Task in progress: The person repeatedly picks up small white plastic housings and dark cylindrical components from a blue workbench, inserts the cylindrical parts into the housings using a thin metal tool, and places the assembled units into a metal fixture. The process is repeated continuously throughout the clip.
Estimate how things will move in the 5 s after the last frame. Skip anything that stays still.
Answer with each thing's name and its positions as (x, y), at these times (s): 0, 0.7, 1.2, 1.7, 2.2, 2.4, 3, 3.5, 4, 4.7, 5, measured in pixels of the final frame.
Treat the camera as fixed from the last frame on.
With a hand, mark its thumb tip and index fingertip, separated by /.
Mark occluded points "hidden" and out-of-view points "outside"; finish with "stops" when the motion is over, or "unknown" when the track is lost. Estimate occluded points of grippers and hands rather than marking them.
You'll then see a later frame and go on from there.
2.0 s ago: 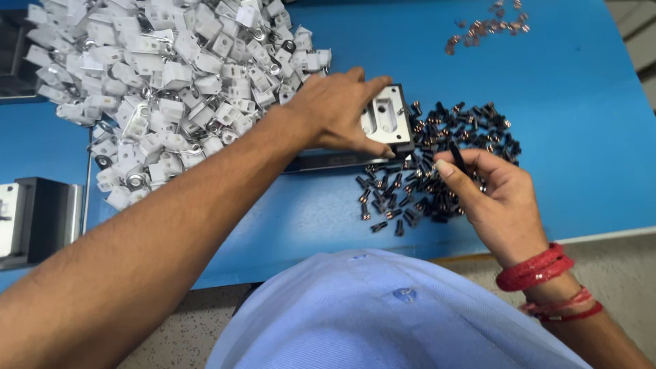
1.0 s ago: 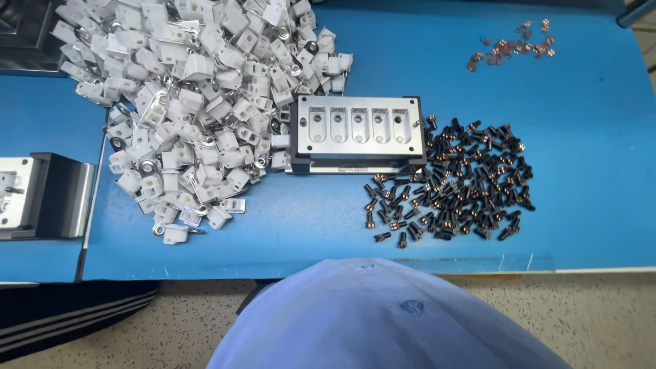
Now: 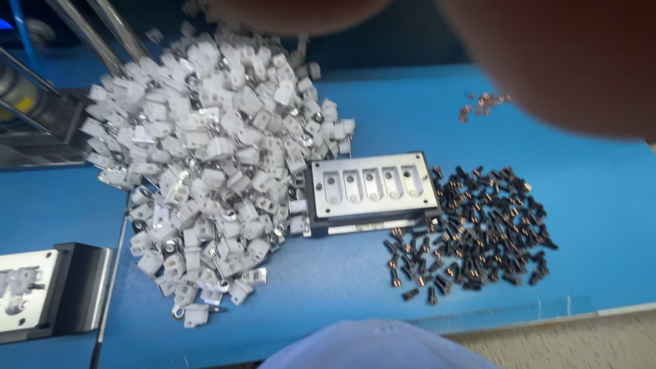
black metal tweezers: hidden hidden (476, 274) (426, 252) (434, 241) (434, 244) (442, 250) (426, 257) (461, 249) (448, 245) (488, 263)
white plastic housing: hidden hidden hidden hidden hidden hidden hidden (334, 259) (357, 263) (382, 259) (380, 267)
left hand: (330, 265)/(306, 191) (242, 198)/(180, 51) (351, 277)/(344, 226) (312, 261)/(313, 221) (298, 260)/(316, 235) (299, 266)/(319, 240) (332, 282)/(335, 254) (346, 263)/(338, 239) (371, 267)/(358, 245) (395, 274)/(386, 252) (397, 279)/(390, 255)
right hand: (490, 80)/(494, 70) (515, 156)/(516, 139) (445, 279)/(446, 249) (402, 261)/(418, 243) (417, 254)/(426, 240) (418, 259)/(426, 242) (421, 262)/(427, 244) (397, 281)/(424, 266) (420, 261)/(438, 243) (427, 264)/(420, 253) (462, 271)/(459, 250)

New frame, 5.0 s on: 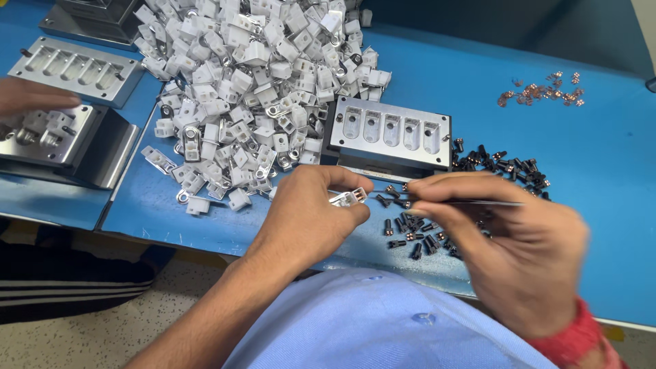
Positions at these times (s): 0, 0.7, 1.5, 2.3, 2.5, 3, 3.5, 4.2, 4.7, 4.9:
black metal tweezers: (451, 201) (476, 191) (423, 196) (384, 185) (374, 161) (399, 186) (491, 164) (417, 212) (398, 214) (397, 220)
white plastic housing: (350, 198) (347, 115) (350, 122) stops
white plastic housing: hidden hidden hidden (321, 189) (334, 187) (341, 185) (362, 121) (369, 127) stops
left hand: (362, 213)/(364, 192) (360, 128)/(347, 85) (296, 205)/(293, 177) (330, 197)/(328, 172) (340, 197)/(344, 178) (354, 199)/(361, 172) (366, 127)/(358, 89) (336, 145)/(307, 90) (276, 177)/(255, 154) (292, 176)/(277, 160)
right hand: (422, 204)/(426, 183) (438, 197)/(445, 180) (402, 205)/(406, 191) (353, 200)/(353, 187) (358, 184)/(355, 181) (378, 185)/(376, 163) (451, 171)/(455, 152) (394, 220)/(400, 208) (366, 250)/(390, 220) (368, 260)/(389, 222)

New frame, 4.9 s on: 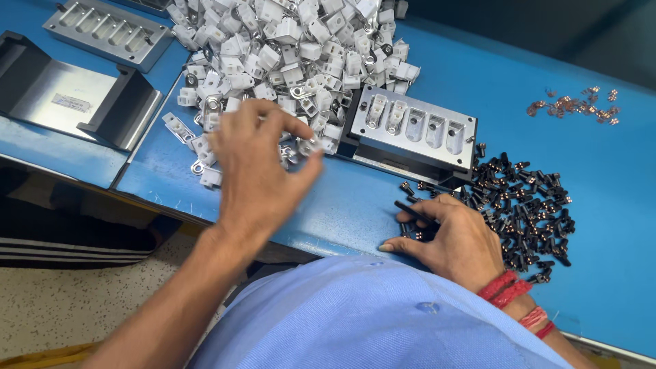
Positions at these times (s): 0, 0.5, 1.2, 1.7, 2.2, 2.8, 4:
black metal tweezers: (414, 213) (446, 244) (392, 180) (415, 191) (420, 172) (471, 146) (430, 176)
white plastic housing: (311, 146) (339, 194) (342, 186) (342, 192) (387, 178) (408, 120) (408, 120)
left hand: (317, 156)/(304, 137) (358, 206)/(353, 181) (355, 208)/(368, 182) (359, 209)/(357, 187) (359, 216)/(361, 150) (279, 148)/(266, 122) (336, 200)/(338, 184)
right hand: (380, 250)/(406, 215) (397, 254)/(432, 251) (366, 199)/(375, 192) (396, 186)/(393, 165) (381, 193)/(391, 168) (417, 151)/(441, 145) (392, 185)/(387, 166)

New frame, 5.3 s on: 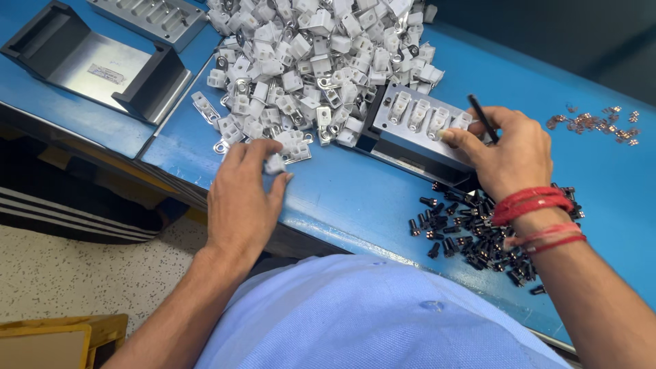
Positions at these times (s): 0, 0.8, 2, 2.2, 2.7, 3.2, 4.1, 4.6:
black metal tweezers: (483, 119) (447, 183) (475, 174) (519, 158) (571, 160) (564, 150) (486, 222) (527, 233)
five-slot metal fixture plate: (435, 122) (435, 122) (435, 122) (435, 122) (439, 94) (86, 55) (190, 12) (190, 12)
five-slot metal fixture plate: (149, 12) (149, 12) (149, 12) (149, 12) (149, 12) (149, 12) (175, 36) (483, 120)
white plastic housing: (400, 106) (400, 106) (400, 106) (400, 106) (403, 68) hidden hidden hidden
white plastic housing: (418, 114) (418, 114) (418, 114) (418, 114) (418, 85) (43, 40) (104, 72) hidden
white plastic housing: (438, 122) (438, 122) (438, 122) (438, 122) (443, 97) (67, 49) (103, 44) (103, 44)
white plastic housing: (460, 125) (467, 133) (467, 133) (467, 133) (465, 109) (87, 58) (124, 53) (124, 53)
white plastic housing: (274, 163) (368, 180) (419, 182) (492, 154) (493, 121) (112, 63) (144, 61) (144, 61)
left hand: (288, 178)/(277, 151) (386, 193)/(379, 164) (442, 215)/(452, 172) (451, 157)/(457, 158) (408, 112)/(414, 101) (41, 48)/(76, 54) (182, 78)/(208, 23) (477, 174)/(519, 103)
right hand: (446, 138)/(477, 132) (423, 187)/(420, 201) (451, 186)/(451, 163) (479, 168)/(492, 149) (545, 158)/(562, 141) (546, 155)/(544, 147) (477, 231)/(476, 219) (521, 242)/(516, 230)

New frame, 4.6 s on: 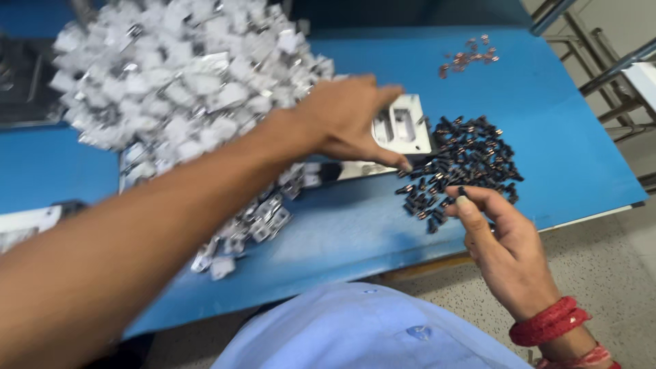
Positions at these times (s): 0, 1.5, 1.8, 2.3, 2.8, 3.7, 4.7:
black metal tweezers: (461, 195) (446, 201) (411, 227) (412, 162) (427, 180) (374, 205) (366, 134)
five-slot metal fixture plate: (377, 125) (368, 141) stops
white plastic housing: hidden hidden (277, 130) (356, 190) (284, 226) (323, 217) (332, 136)
left hand: (402, 174)/(393, 93) (304, 127)/(303, 93) (293, 147)/(281, 120) (379, 207)/(374, 179) (312, 233)/(299, 212) (346, 228)/(336, 202) (307, 208)/(293, 177)
right hand: (464, 207)/(451, 194) (414, 216)/(413, 210) (381, 244)/(384, 234) (375, 202)/(378, 185) (407, 199)/(402, 190) (366, 213)/(356, 208) (338, 167)/(351, 140)

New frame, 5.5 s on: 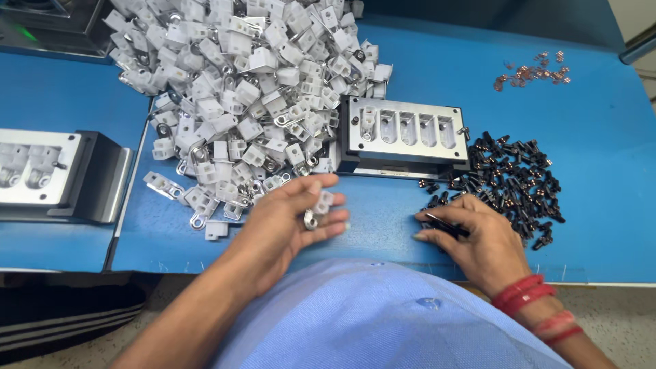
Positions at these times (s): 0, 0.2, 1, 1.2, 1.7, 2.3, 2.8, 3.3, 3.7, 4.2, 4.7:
black metal tweezers: (446, 224) (437, 214) (469, 186) (436, 192) (417, 158) (418, 128) (445, 208) (455, 200) (459, 184) (462, 190) (437, 182)
white plastic housing: (319, 207) (347, 203) (366, 196) (361, 200) (393, 155) (394, 130) stops
white plastic housing: hidden hidden hidden hidden hidden hidden hidden hidden hidden (325, 208) (387, 201)
left hand: (316, 184)/(338, 181) (367, 208)/(366, 190) (385, 208)/(385, 192) (384, 214)/(384, 191) (193, 185)/(134, 156) (269, 148)/(203, 149) (168, 102)/(156, 86) (200, 111)/(174, 98) (298, 232)/(278, 191) (357, 225)/(341, 193) (398, 211)/(406, 173)
right hand: (421, 239)/(425, 218) (417, 226)/(414, 212) (451, 196)/(452, 175) (422, 197)/(422, 177) (382, 177)/(397, 152) (385, 150)/(406, 114) (419, 221)/(413, 198) (430, 204)/(437, 195) (416, 193)/(442, 186) (429, 199)/(448, 195) (396, 216)/(407, 202)

